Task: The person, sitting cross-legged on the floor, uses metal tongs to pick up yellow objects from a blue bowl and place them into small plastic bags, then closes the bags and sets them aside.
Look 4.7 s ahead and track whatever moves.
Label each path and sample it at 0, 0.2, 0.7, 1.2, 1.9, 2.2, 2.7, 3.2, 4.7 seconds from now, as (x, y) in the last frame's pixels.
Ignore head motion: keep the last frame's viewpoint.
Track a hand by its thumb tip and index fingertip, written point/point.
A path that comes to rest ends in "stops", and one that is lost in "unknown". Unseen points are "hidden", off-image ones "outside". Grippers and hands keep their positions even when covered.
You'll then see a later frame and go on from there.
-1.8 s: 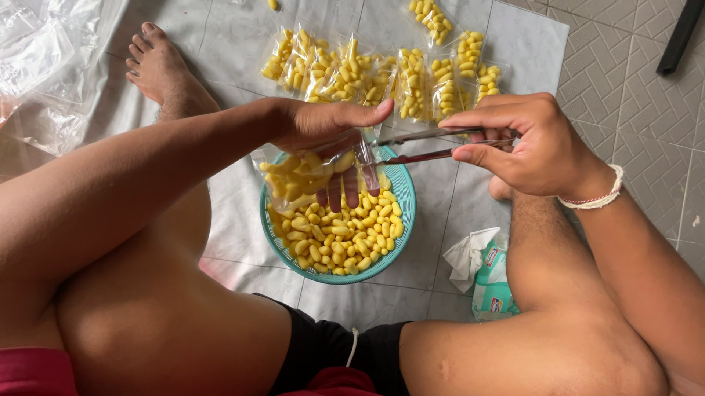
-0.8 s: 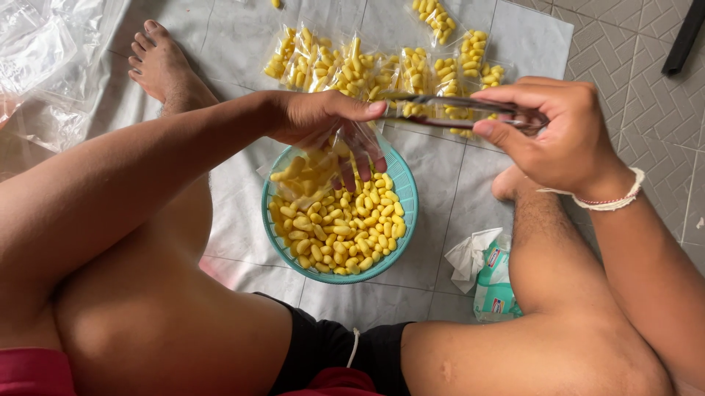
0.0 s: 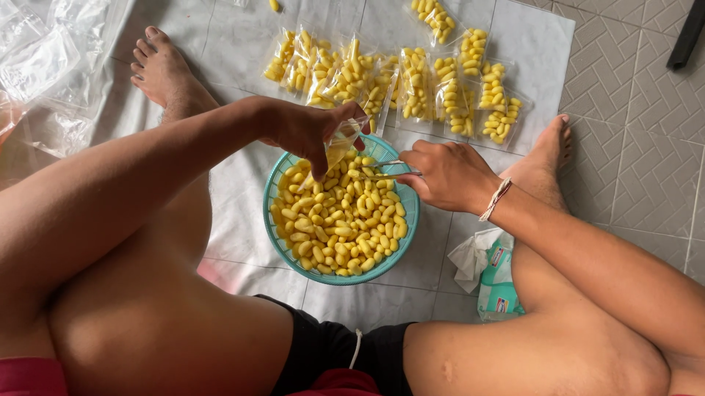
metal tongs: (399, 169) (396, 170) (441, 113) (393, 162) (392, 172) (400, 182) (431, 149) (400, 217) (367, 206)
small plastic bag of yellow pieces: (328, 157) (329, 159) (323, 160) (323, 183) (322, 185) (323, 188) (324, 182) (327, 179) (328, 148)
left hand: (320, 187)/(365, 136) (314, 182)/(370, 151) (304, 170)/(361, 155) (307, 178)/(362, 181) (305, 167)/(350, 181) (316, 188)/(358, 192) (317, 183)/(350, 181) (328, 184)/(354, 181) (339, 151)/(360, 136)
right hand: (398, 178)/(401, 161) (397, 179)/(400, 162) (456, 131)/(459, 105) (406, 175)/(402, 152) (407, 184)/(401, 161) (414, 191)/(406, 173) (441, 162)/(437, 134) (407, 218)/(422, 213) (372, 225)/(387, 216)

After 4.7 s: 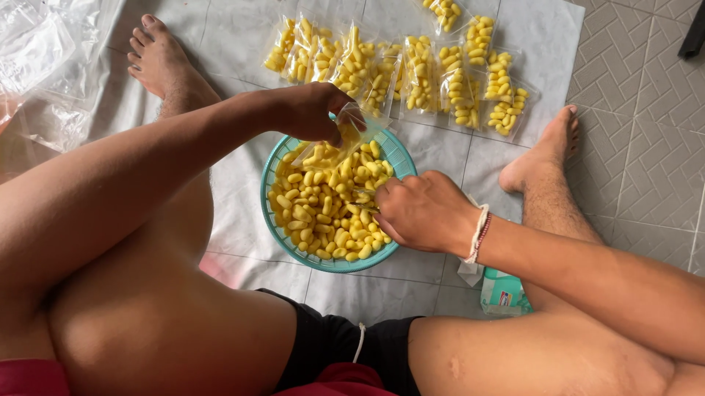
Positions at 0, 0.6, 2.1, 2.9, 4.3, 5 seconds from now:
metal tongs: (372, 200) (347, 225) (358, 195) (357, 188) (396, 135) (405, 141)
small plastic bag of yellow pieces: (334, 141) (339, 138) (336, 133) (333, 130) (333, 158) (332, 158)
left hand: (345, 143)/(366, 128) (347, 142)/(364, 126) (336, 134)/(362, 117) (330, 132)/(359, 117) (340, 158)/(352, 139) (339, 159)/(354, 142)
right hand: (378, 219)/(393, 210) (362, 242)/(375, 225) (375, 199)/(382, 201) (365, 206)/(381, 193) (419, 139)/(415, 129) (427, 144)/(423, 140)

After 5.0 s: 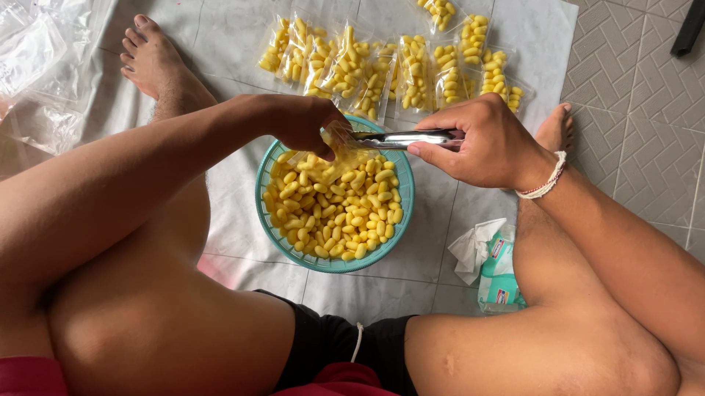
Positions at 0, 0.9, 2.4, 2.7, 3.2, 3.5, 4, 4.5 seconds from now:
metal tongs: (399, 140) (396, 175) (424, 114) (417, 121) (398, 139) (410, 130) (405, 141) (398, 142)
left hand: (333, 158)/(348, 142) (334, 151)/(344, 130) (332, 149)/(340, 125) (331, 151)/(340, 128) (345, 162)/(347, 146) (355, 153)/(354, 141) (352, 157)/(353, 143) (350, 157)/(356, 148)
right hand: (420, 143)/(417, 138) (398, 179)/(413, 176) (447, 122)/(445, 109) (438, 128)/(435, 114) (421, 145)/(409, 129) (434, 135)/(425, 121) (424, 145)/(412, 135) (417, 145)/(408, 139)

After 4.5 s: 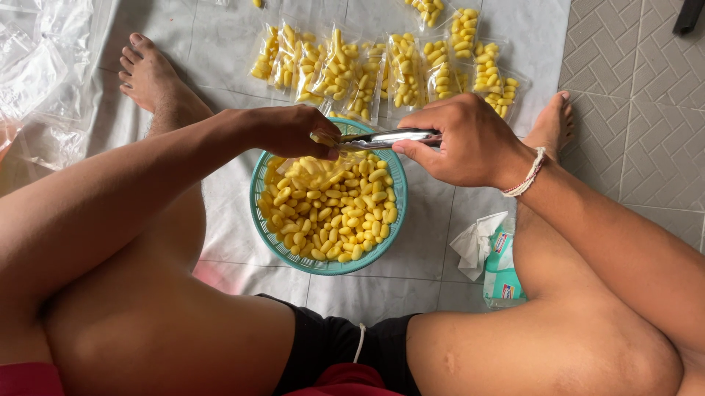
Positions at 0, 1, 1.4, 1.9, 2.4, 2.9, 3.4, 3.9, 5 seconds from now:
metal tongs: (380, 140) (353, 192) stops
small plastic bag of yellow pieces: (312, 165) (342, 125) (376, 165) (395, 142) (394, 143) (389, 141) (391, 137) (398, 137) (416, 96)
left hand: (340, 157)/(347, 149) (358, 92)/(365, 96) (400, 111)/(407, 111) (387, 102)/(385, 98) (380, 107)/(378, 106) (389, 111)/(386, 108) (394, 114)/(392, 108) (394, 122)/(391, 116) (379, 90)/(376, 63)
right hand: (403, 142)/(393, 136) (373, 178)/(377, 165) (419, 108)/(415, 106) (433, 94)/(434, 103) (431, 98)/(432, 106) (430, 105)/(430, 109) (424, 111)/(429, 120) (413, 119)/(421, 126) (443, 82)/(445, 86)

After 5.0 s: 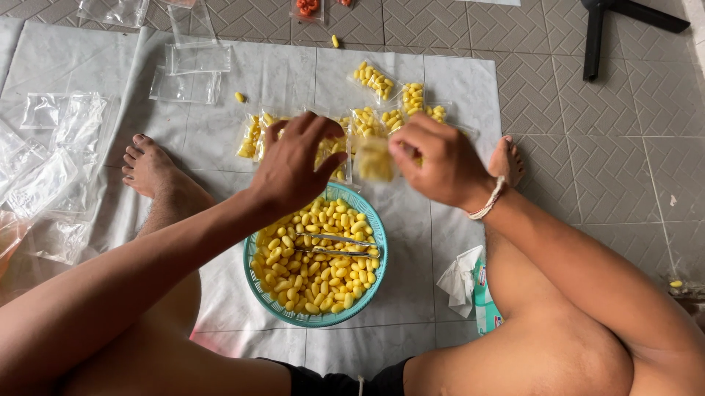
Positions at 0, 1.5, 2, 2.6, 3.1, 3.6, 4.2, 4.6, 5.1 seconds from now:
small plastic bag of yellow pieces: (374, 158) (396, 84) (389, 70) (395, 61) (384, 99) (390, 139) stops
left hand: (344, 158)/(339, 138) (198, 193)/(169, 159) (189, 181)/(141, 142) (209, 196)/(138, 134) (209, 196)/(137, 131) (210, 193)/(135, 129) (199, 136)/(193, 117) (231, 115)/(209, 100) (190, 96)/(180, 97)
right hand: (393, 146)/(395, 149) (431, 116)/(418, 103) (420, 111)/(423, 90) (395, 86)/(414, 65) (407, 105)/(399, 88) (394, 117)/(374, 115) (468, 159)/(478, 135) (484, 201)/(494, 161) (470, 197)/(487, 161)

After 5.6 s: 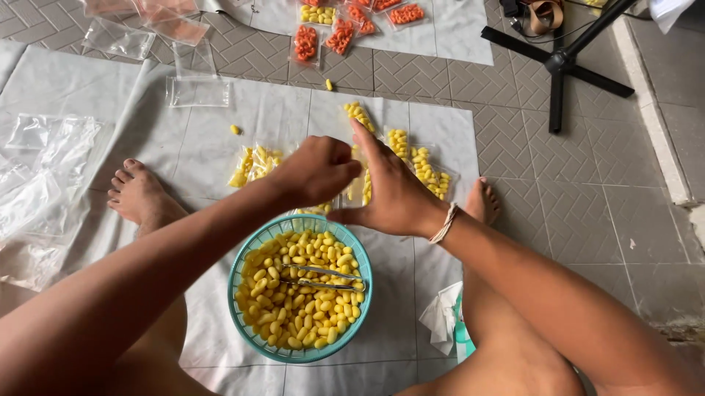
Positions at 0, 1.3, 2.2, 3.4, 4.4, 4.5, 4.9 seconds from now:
metal tongs: (323, 278) (323, 278) (339, 252) (332, 241) (360, 209) (359, 212) (376, 266)
empty clear plastic bag: hidden (328, 233) (276, 221) (260, 219) (300, 244) (284, 242) (319, 213)
left hand: (352, 167)/(337, 176) (368, 233)/(360, 203) (301, 238)/(314, 209) (280, 238)/(286, 208) (336, 250)/(342, 216) (321, 242)/(331, 211) (314, 220)/(333, 204)
right hand: (332, 221)/(354, 117) (379, 179)/(363, 189) (367, 250)/(356, 241) (356, 246)/(344, 225) (366, 215)/(366, 190) (385, 216)/(379, 193) (401, 258)/(395, 254)

